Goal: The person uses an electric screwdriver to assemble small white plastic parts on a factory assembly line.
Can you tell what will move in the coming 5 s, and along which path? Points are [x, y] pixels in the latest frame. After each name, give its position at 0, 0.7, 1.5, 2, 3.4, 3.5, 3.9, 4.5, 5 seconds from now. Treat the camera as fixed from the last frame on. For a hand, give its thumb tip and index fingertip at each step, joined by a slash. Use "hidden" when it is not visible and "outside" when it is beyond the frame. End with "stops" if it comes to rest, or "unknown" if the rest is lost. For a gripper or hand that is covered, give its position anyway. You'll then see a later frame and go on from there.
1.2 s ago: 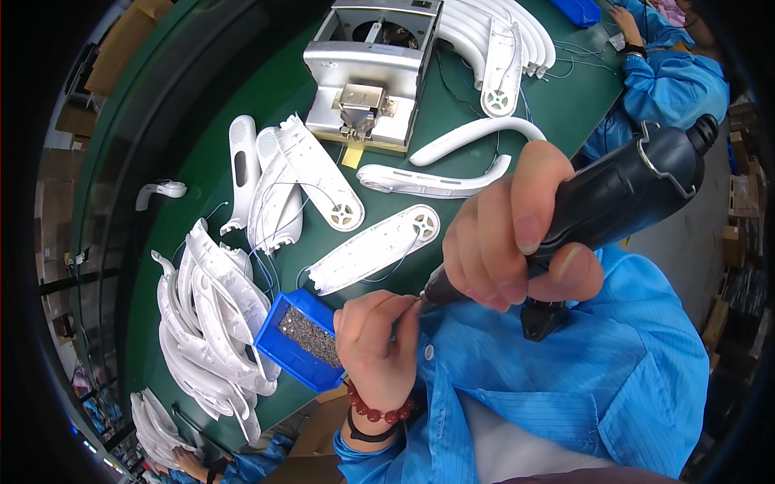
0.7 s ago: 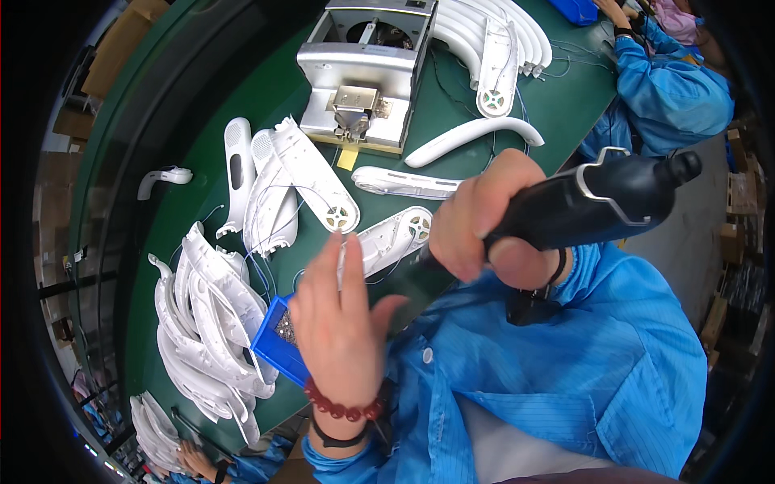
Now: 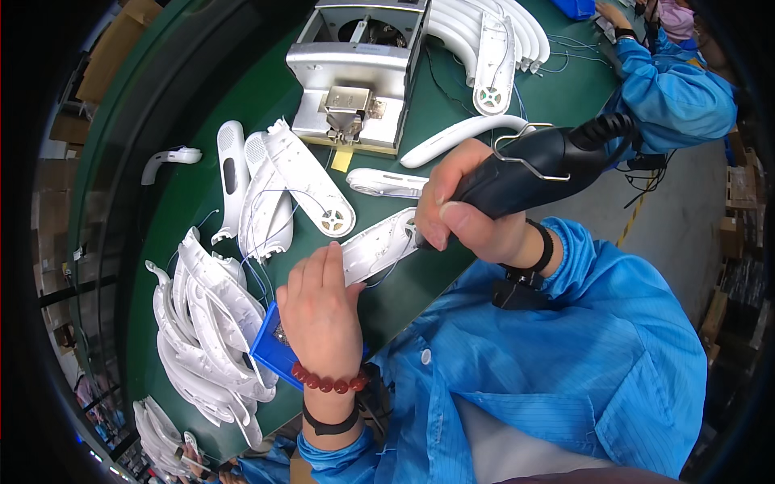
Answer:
black electric screwdriver: [521, 175] [508, 195] [587, 188] [591, 189] [594, 232] [585, 231] [497, 223] [473, 214] [442, 206]
white plastic housing with blue wire: [371, 252] [368, 249] [364, 253] [364, 253] [364, 253] [364, 253] [359, 255] stops
left hand: [352, 290]/[334, 246] [350, 288]/[332, 247] [307, 340]/[304, 334] [288, 336]/[284, 331] [402, 315]/[406, 307] [405, 320]/[395, 299] [351, 291]/[329, 250] [349, 287]/[331, 247] [346, 291]/[325, 252]
right hand: [432, 216]/[440, 200] [424, 240]/[431, 212] [537, 211]/[528, 183] [533, 218]/[526, 188] [578, 306]/[519, 258] [565, 303]/[507, 256] [395, 262]/[400, 226] [376, 257]/[379, 228] [358, 253]/[362, 221]

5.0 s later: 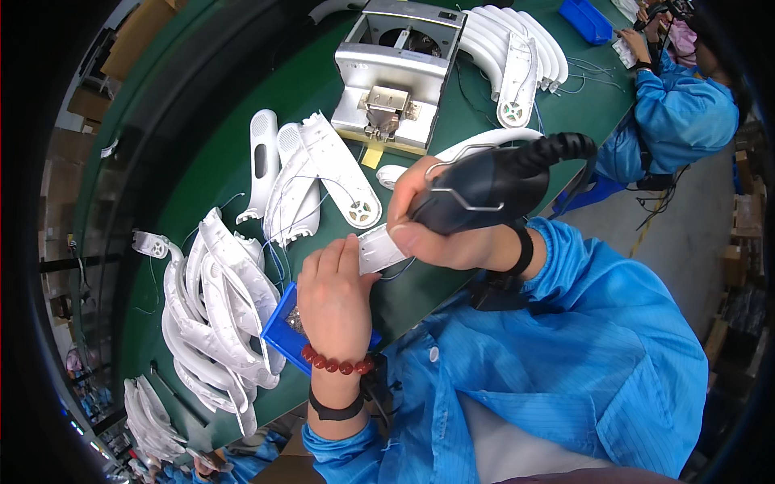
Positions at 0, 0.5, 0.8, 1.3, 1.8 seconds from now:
black electric screwdriver: [472, 196] [575, 153] [520, 149] [505, 151] [480, 159]
white plastic housing with blue wire: [379, 249] [412, 241] [424, 233] [182, 156] [166, 118]
left hand: [366, 280]/[352, 240] [388, 303]/[370, 277] [401, 312]/[377, 305] [160, 233]/[158, 224] [172, 126]/[168, 138]
right hand: [393, 232]/[399, 203] [554, 145]/[536, 130] [472, 177]/[451, 144] [453, 183]/[436, 151] [435, 192]/[425, 170]

